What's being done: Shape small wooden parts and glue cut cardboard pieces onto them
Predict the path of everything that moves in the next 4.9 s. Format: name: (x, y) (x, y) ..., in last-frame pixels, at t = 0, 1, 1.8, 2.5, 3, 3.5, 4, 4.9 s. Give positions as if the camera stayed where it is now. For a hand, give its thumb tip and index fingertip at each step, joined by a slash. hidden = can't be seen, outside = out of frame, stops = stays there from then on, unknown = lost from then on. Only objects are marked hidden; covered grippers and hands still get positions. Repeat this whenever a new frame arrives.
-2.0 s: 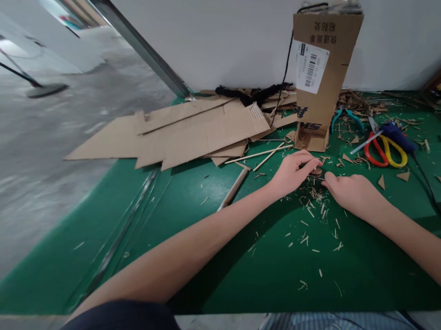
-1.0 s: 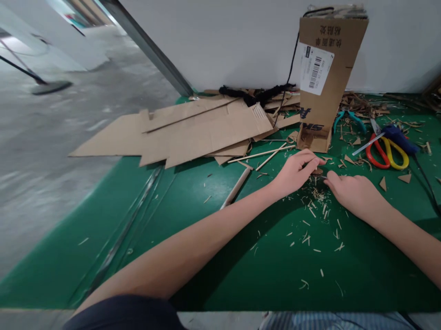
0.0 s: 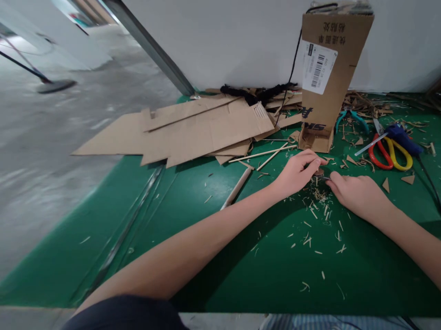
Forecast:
small wooden stick with cardboard triangles: (319, 172) (319, 173) (319, 173) (320, 172) (320, 172) (319, 171) (320, 163) (328, 160)
black and silver utility knife: (327, 179) (325, 182) (323, 184) (323, 181) (322, 184) (326, 185) (338, 170) (338, 170)
left hand: (322, 160)/(328, 169) (321, 160)/(326, 170) (320, 159)/(326, 168) (323, 161)/(327, 168) (322, 161)/(328, 169) (320, 160)/(327, 167) (318, 153)/(326, 156) (322, 161)/(320, 160)
right hand: (329, 183)/(338, 184) (328, 186)/(336, 188) (328, 188)/(333, 188) (328, 185)/(334, 187) (327, 187)/(333, 189) (332, 187)/(339, 191) (335, 177)/(336, 170) (344, 163)/(343, 159)

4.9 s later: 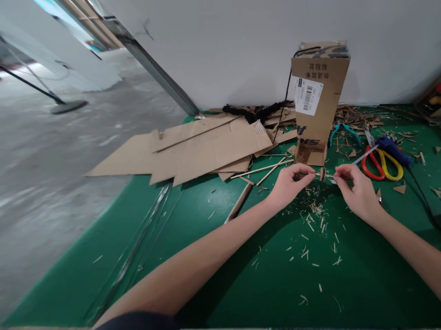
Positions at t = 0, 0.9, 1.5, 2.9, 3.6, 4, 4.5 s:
small wooden stick with cardboard triangles: (322, 174) (324, 177) (329, 183) (314, 179) stops
black and silver utility knife: (333, 182) (333, 182) (333, 182) (324, 186) (328, 185) (325, 182) (325, 188)
left hand: (316, 176)/(315, 174) (315, 179)/(314, 172) (325, 184)/(331, 183) (315, 171)/(315, 172) stops
right hand: (337, 177)/(336, 172) (335, 181)/(335, 175) (334, 186)/(330, 181) (333, 196)/(332, 193) (339, 190)/(321, 187) (340, 192)/(322, 185) (340, 197)/(322, 191)

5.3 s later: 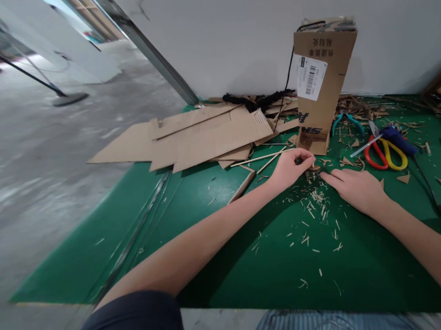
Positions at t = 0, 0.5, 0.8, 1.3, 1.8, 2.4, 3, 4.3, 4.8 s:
black and silver utility knife: (327, 171) (326, 174) (326, 174) (328, 180) (326, 173) (327, 173) (327, 177) (328, 174) (324, 181)
right hand: (342, 181)/(325, 175) (342, 183)/(323, 176) (339, 185)/(323, 179) (342, 187)/(327, 182) (341, 182)/(324, 175) (341, 183)/(324, 176) (340, 186)/(324, 178) (339, 184)/(323, 176) (338, 189)/(324, 182)

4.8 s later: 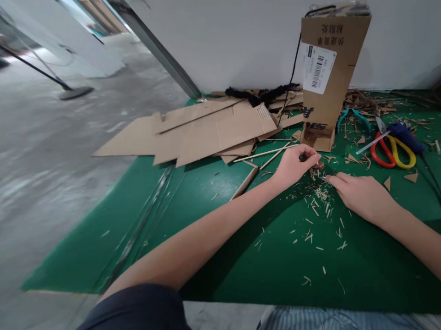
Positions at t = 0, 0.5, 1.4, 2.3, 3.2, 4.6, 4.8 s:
small wooden stick with cardboard triangles: (319, 165) (319, 165) (318, 165) (318, 165) (318, 160) (337, 160) (336, 160)
black and silver utility knife: (329, 178) (330, 176) (330, 175) (330, 171) (357, 169) stops
right hand: (343, 187)/(328, 179) (343, 184)/(329, 178) (340, 183)/(328, 177) (343, 181)/(329, 174) (340, 174)/(337, 167) (351, 161)/(347, 150) (349, 162)/(347, 151)

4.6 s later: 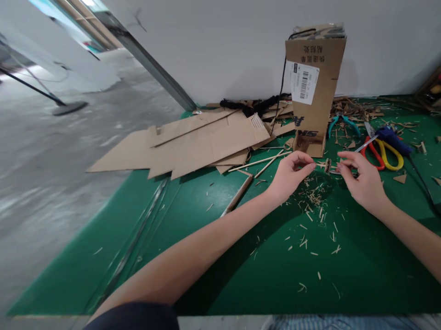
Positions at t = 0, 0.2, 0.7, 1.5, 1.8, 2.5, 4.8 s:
small wooden stick with cardboard triangles: (327, 166) (327, 166) (328, 166) (328, 169) (326, 170) (325, 172) (324, 174)
left hand: (317, 166)/(312, 164) (316, 166)/(312, 164) (317, 167)/(313, 165) (318, 171)/(319, 167) (318, 172)/(320, 175) (318, 174)/(321, 178) (318, 177)/(319, 179)
right hand: (340, 166)/(337, 156) (339, 167)/(337, 156) (338, 170)/(336, 158) (332, 175)/(333, 160) (331, 177)/(331, 163) (330, 179)/(329, 168) unknown

